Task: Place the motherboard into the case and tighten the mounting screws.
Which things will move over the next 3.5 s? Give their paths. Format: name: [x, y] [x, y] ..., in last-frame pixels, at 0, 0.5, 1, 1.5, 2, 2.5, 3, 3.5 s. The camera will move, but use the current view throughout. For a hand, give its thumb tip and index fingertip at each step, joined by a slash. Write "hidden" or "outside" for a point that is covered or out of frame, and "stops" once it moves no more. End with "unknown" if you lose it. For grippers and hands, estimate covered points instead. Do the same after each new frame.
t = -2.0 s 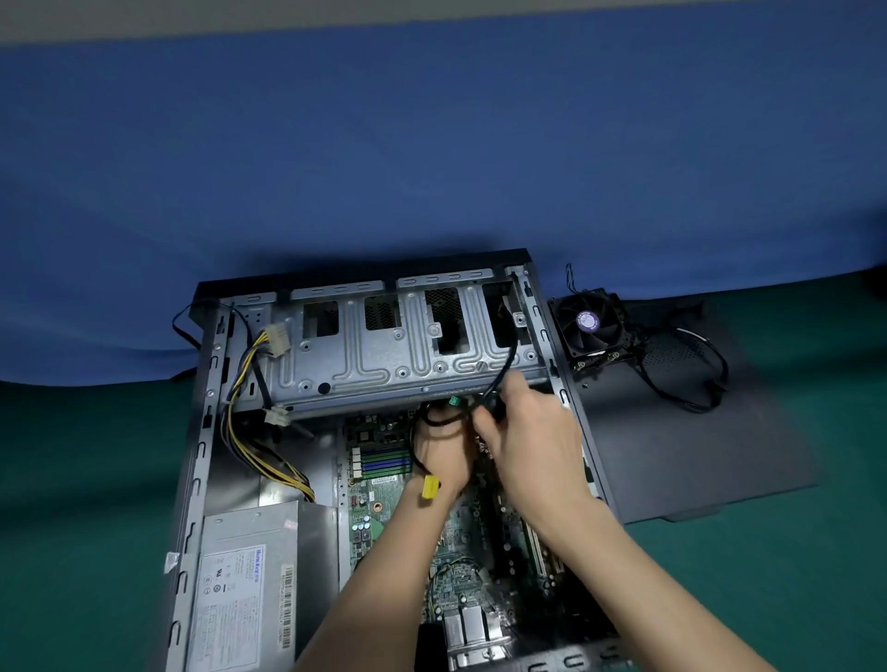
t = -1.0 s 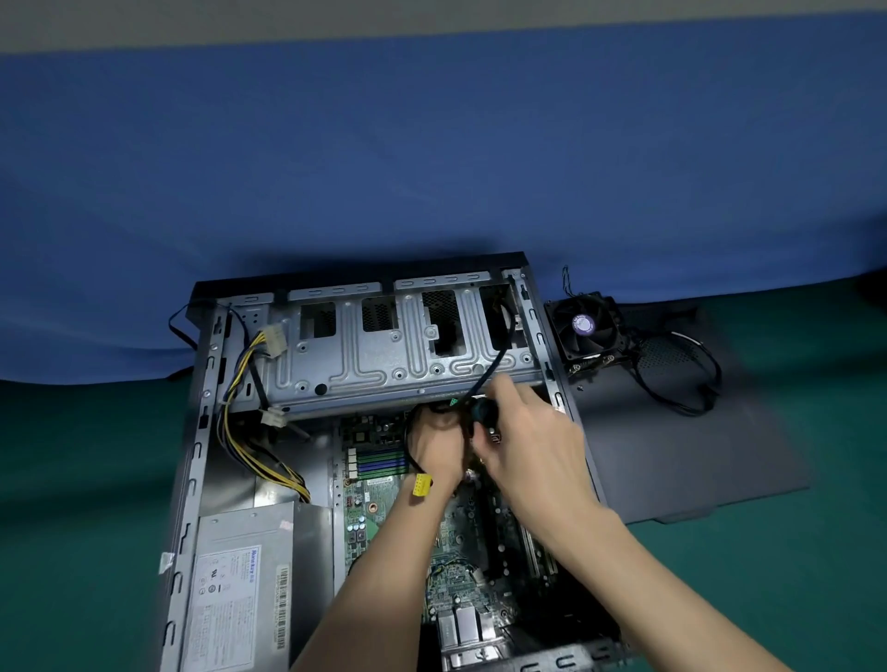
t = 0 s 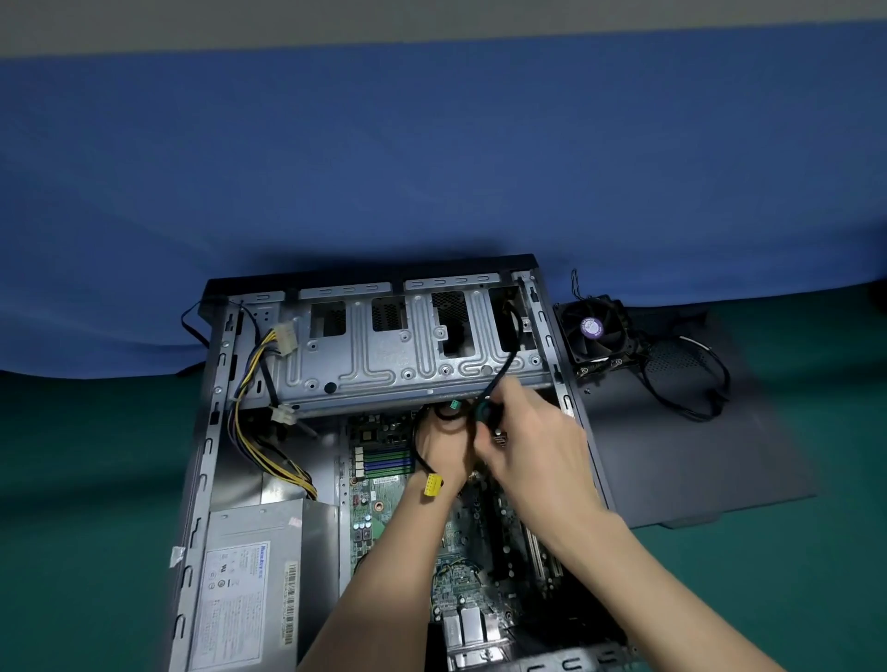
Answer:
teal-handled screwdriver: [486, 414] [498, 414] [488, 420] [497, 412] [671, 398] [628, 438] [619, 418] [579, 422]
left hand: [467, 414]/[466, 430] [470, 412]/[471, 434] [474, 399]/[472, 423] [469, 400]/[473, 417] [520, 486]/[524, 479] [595, 428]/[581, 457] [591, 430]/[573, 459] [523, 410]/[528, 403]
right hand: [469, 415]/[497, 399] [478, 394]/[517, 415] [476, 422]/[497, 399] [489, 398]/[509, 382] [687, 356]/[692, 382] [597, 447]/[608, 441] [596, 421]/[602, 424] [516, 389]/[538, 422]

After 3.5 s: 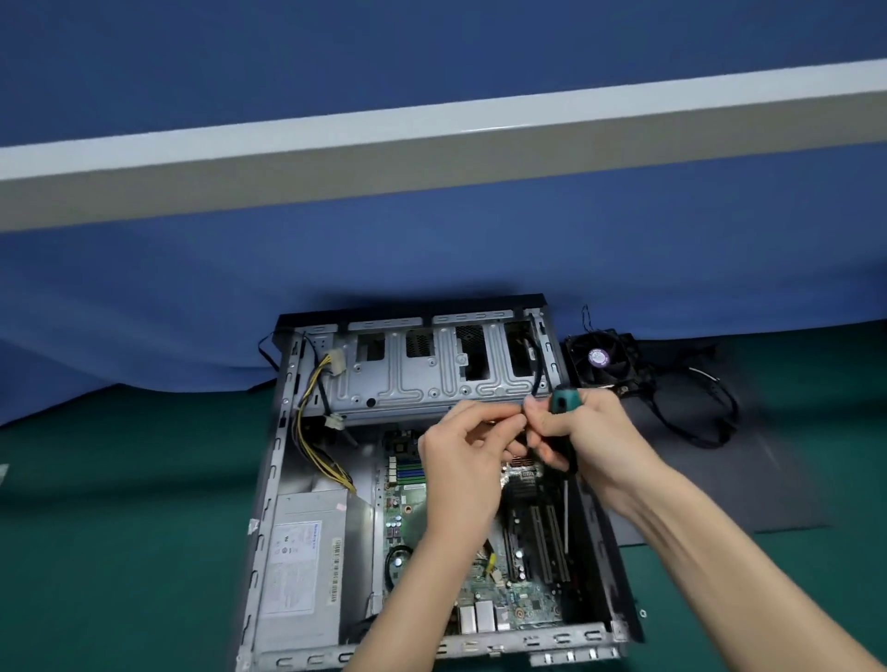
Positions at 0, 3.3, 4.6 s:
teal-handled screwdriver: [564, 430] [511, 466] [480, 455]
left hand: [520, 420]/[524, 414] [393, 420]/[376, 411] [375, 441]/[385, 408]
right hand: [515, 403]/[530, 428] [475, 460]/[479, 466] [491, 420]/[476, 455]

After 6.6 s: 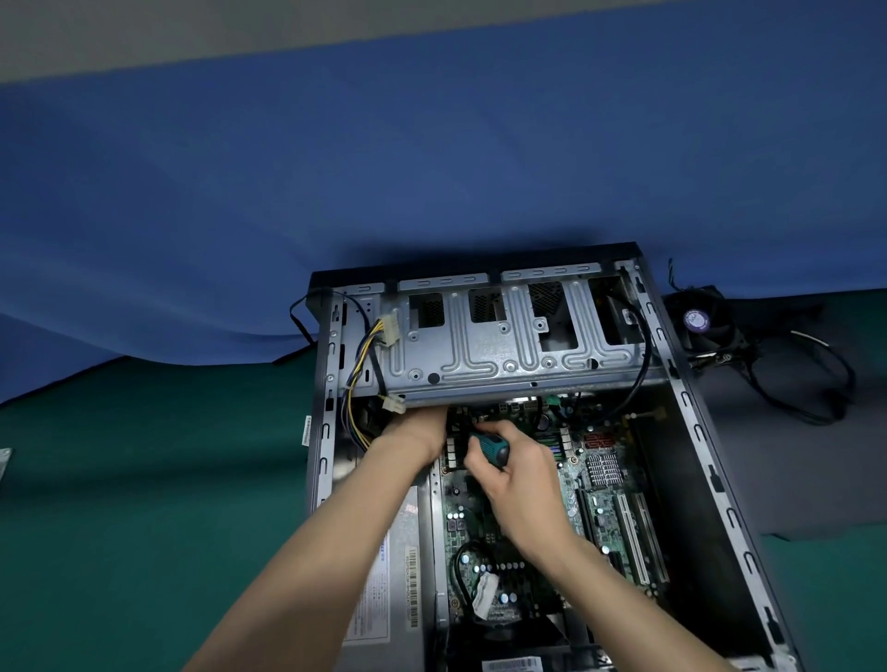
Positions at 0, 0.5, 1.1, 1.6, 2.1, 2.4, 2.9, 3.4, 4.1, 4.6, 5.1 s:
teal-handled screwdriver: [488, 446] [521, 447] [520, 449] [522, 449] [521, 449] [523, 450] [523, 450] [522, 449] [521, 451] [518, 448] [505, 434]
left hand: [445, 415]/[448, 400] [444, 385]/[429, 367] [441, 393]/[428, 384] [442, 389]/[430, 381] [441, 394]/[428, 387] [445, 390]/[437, 383] [439, 393]/[422, 382] [440, 400]/[424, 394] [443, 390]/[433, 380] [452, 383]/[446, 372] [451, 390]/[451, 386]
right hand: [471, 439]/[470, 432] [502, 438]/[498, 432] [501, 439]/[498, 437] [502, 439]/[498, 438] [499, 439]/[495, 438] [502, 441]/[498, 439] [502, 442]/[498, 440] [499, 441]/[496, 437] [498, 440]/[495, 438] [498, 438]/[494, 435] [486, 425]/[483, 425]

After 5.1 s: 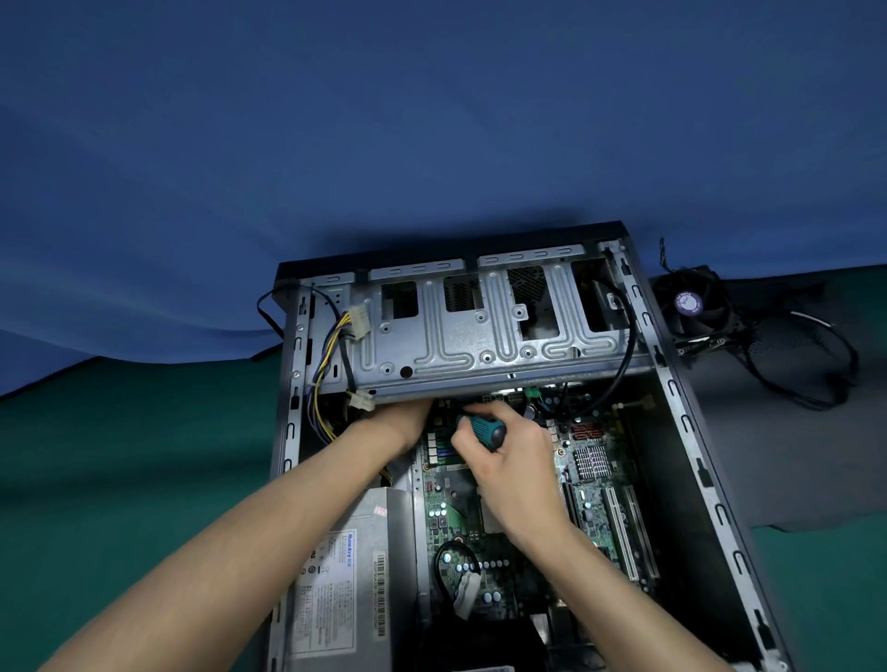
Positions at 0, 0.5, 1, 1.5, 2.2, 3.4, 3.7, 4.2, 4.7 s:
teal-handled screwdriver: [482, 428] [477, 422] [476, 426] [463, 429] [440, 426] [447, 438] [443, 436] [440, 417] [430, 415]
left hand: [430, 382]/[433, 378] [433, 381]/[430, 376] [434, 380]/[433, 381] [436, 386]/[438, 384] [437, 414]/[434, 397] [441, 418]/[431, 409] [439, 422]/[434, 405] [436, 404]/[431, 395] [425, 411]/[428, 410]
right hand: [462, 420]/[460, 420] [458, 412]/[461, 427] [457, 415]/[460, 425] [444, 419]/[452, 428] [425, 402]/[436, 426] [428, 420]/[437, 437] [428, 418]/[437, 435] [411, 411]/[439, 414] [393, 440]/[435, 432]

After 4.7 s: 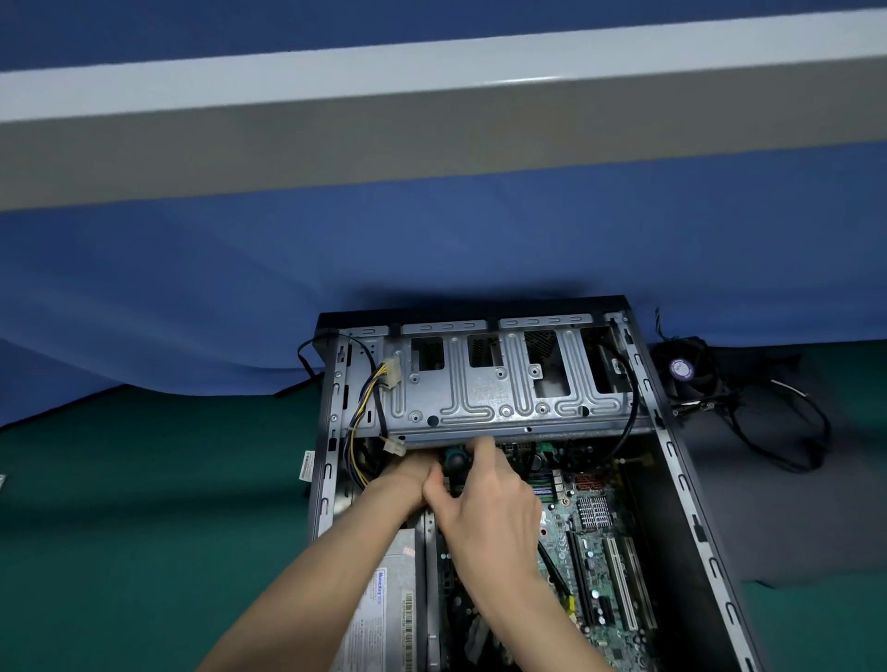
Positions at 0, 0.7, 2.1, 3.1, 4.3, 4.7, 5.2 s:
teal-handled screwdriver: [456, 463] [438, 461] [425, 468] [424, 467] [436, 469] stops
left hand: [442, 455]/[442, 454] [422, 457]/[436, 455] [429, 458]/[430, 463] stops
right hand: [421, 484]/[460, 478] [422, 436]/[453, 463] [407, 467]/[421, 417] [415, 465]/[423, 419] [412, 461]/[444, 431] [416, 476]/[435, 444] [412, 460]/[443, 433]

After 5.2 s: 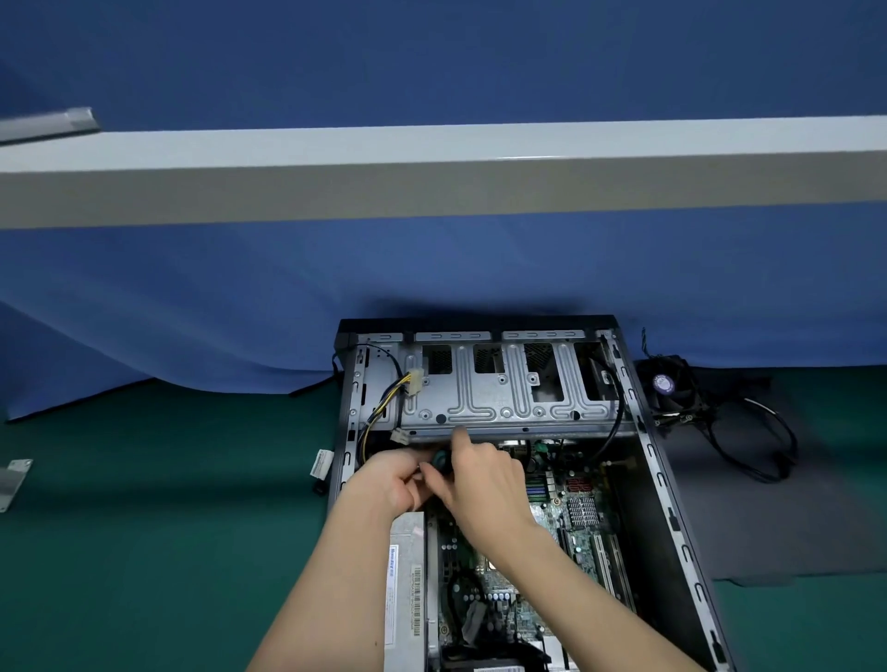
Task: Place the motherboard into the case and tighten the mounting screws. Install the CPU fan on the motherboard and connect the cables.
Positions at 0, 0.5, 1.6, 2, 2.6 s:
teal-handled screwdriver: [441, 459] [449, 461] [701, 387] [694, 396] [800, 347]
black CPU cooler fan: [668, 389] [668, 389] [668, 389] [659, 386] [754, 357]
left hand: [435, 455]/[435, 457] [443, 460]/[441, 458] [568, 406]/[554, 412] [573, 408]/[564, 416] [527, 547]/[514, 488]
right hand: [422, 452]/[450, 430] [442, 452]/[458, 427] [639, 391]/[678, 370] [626, 390]/[674, 364] [727, 372]/[789, 326]

